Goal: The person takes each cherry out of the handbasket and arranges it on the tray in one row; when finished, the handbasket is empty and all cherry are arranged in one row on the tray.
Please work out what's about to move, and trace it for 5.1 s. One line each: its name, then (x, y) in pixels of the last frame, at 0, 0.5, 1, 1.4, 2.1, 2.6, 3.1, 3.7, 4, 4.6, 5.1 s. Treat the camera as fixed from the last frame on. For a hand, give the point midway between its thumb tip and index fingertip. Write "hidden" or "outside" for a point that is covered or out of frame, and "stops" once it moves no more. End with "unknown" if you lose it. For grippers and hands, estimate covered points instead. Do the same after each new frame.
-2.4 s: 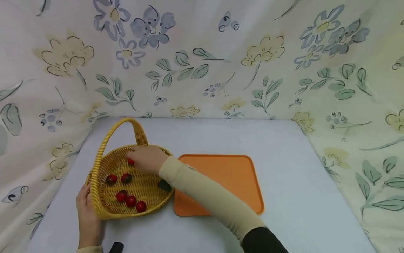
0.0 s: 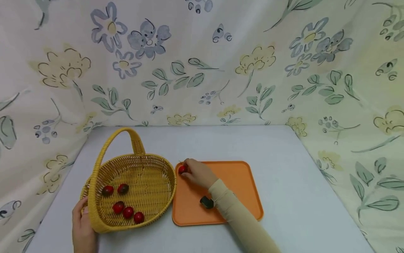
dark red cherry: (123, 189) (123, 189) (123, 189) (123, 189) hidden hidden (127, 178) (182, 170) (191, 170) stops
right hand: (182, 172) (181, 173) (180, 172) (172, 167) (113, 193) (115, 194) (123, 183) (178, 172) (189, 172) stops

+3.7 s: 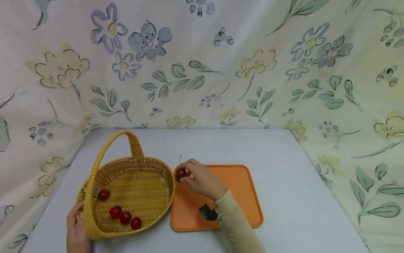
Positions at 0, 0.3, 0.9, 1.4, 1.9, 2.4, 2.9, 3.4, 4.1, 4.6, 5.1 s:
dark red cherry: (181, 174) (190, 174) (190, 176) stops
red cherry: (116, 212) (116, 212) (116, 212) (116, 212) (116, 212) (116, 212) hidden hidden (140, 191) (206, 172) (201, 175)
right hand: (178, 176) (188, 176) (188, 178) (188, 177) (172, 179) (112, 212) (112, 220) (111, 217) (136, 196) (202, 174) (199, 178)

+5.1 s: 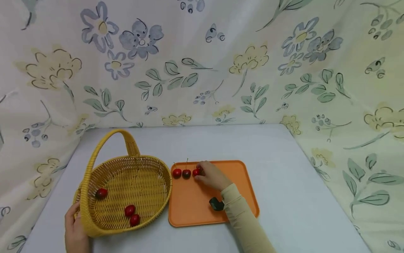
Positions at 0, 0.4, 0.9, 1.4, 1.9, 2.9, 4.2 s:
dark red cherry: (101, 194) (101, 194) (101, 194) (101, 194) (101, 194) (126, 178) (204, 172)
right hand: (195, 174) (193, 174) (193, 174) (177, 169) (100, 191) (121, 184) (201, 174)

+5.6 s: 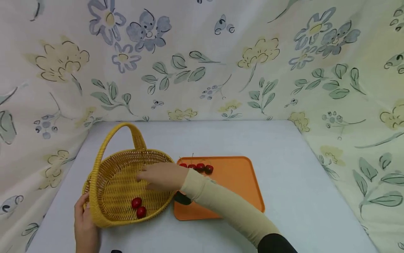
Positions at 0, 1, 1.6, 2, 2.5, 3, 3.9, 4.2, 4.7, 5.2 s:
red cherry: (136, 203) hidden (183, 164) (215, 164) (218, 169) stops
red cherry: (141, 212) (141, 212) (141, 212) (141, 212) (141, 212) (141, 212) (141, 212) (149, 203) (161, 187) (174, 171)
right hand: (142, 186) (134, 205) (177, 166) (214, 164) (218, 170) (217, 169) (135, 206) (129, 220) (141, 213) (171, 175)

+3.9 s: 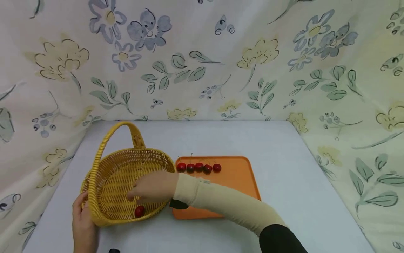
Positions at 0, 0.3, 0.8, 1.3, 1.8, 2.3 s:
red cherry: (140, 212) (147, 202) (160, 187) (174, 170) (230, 158) (227, 166)
right hand: (134, 206) (128, 220) (140, 213) (170, 174) (227, 159) (227, 167)

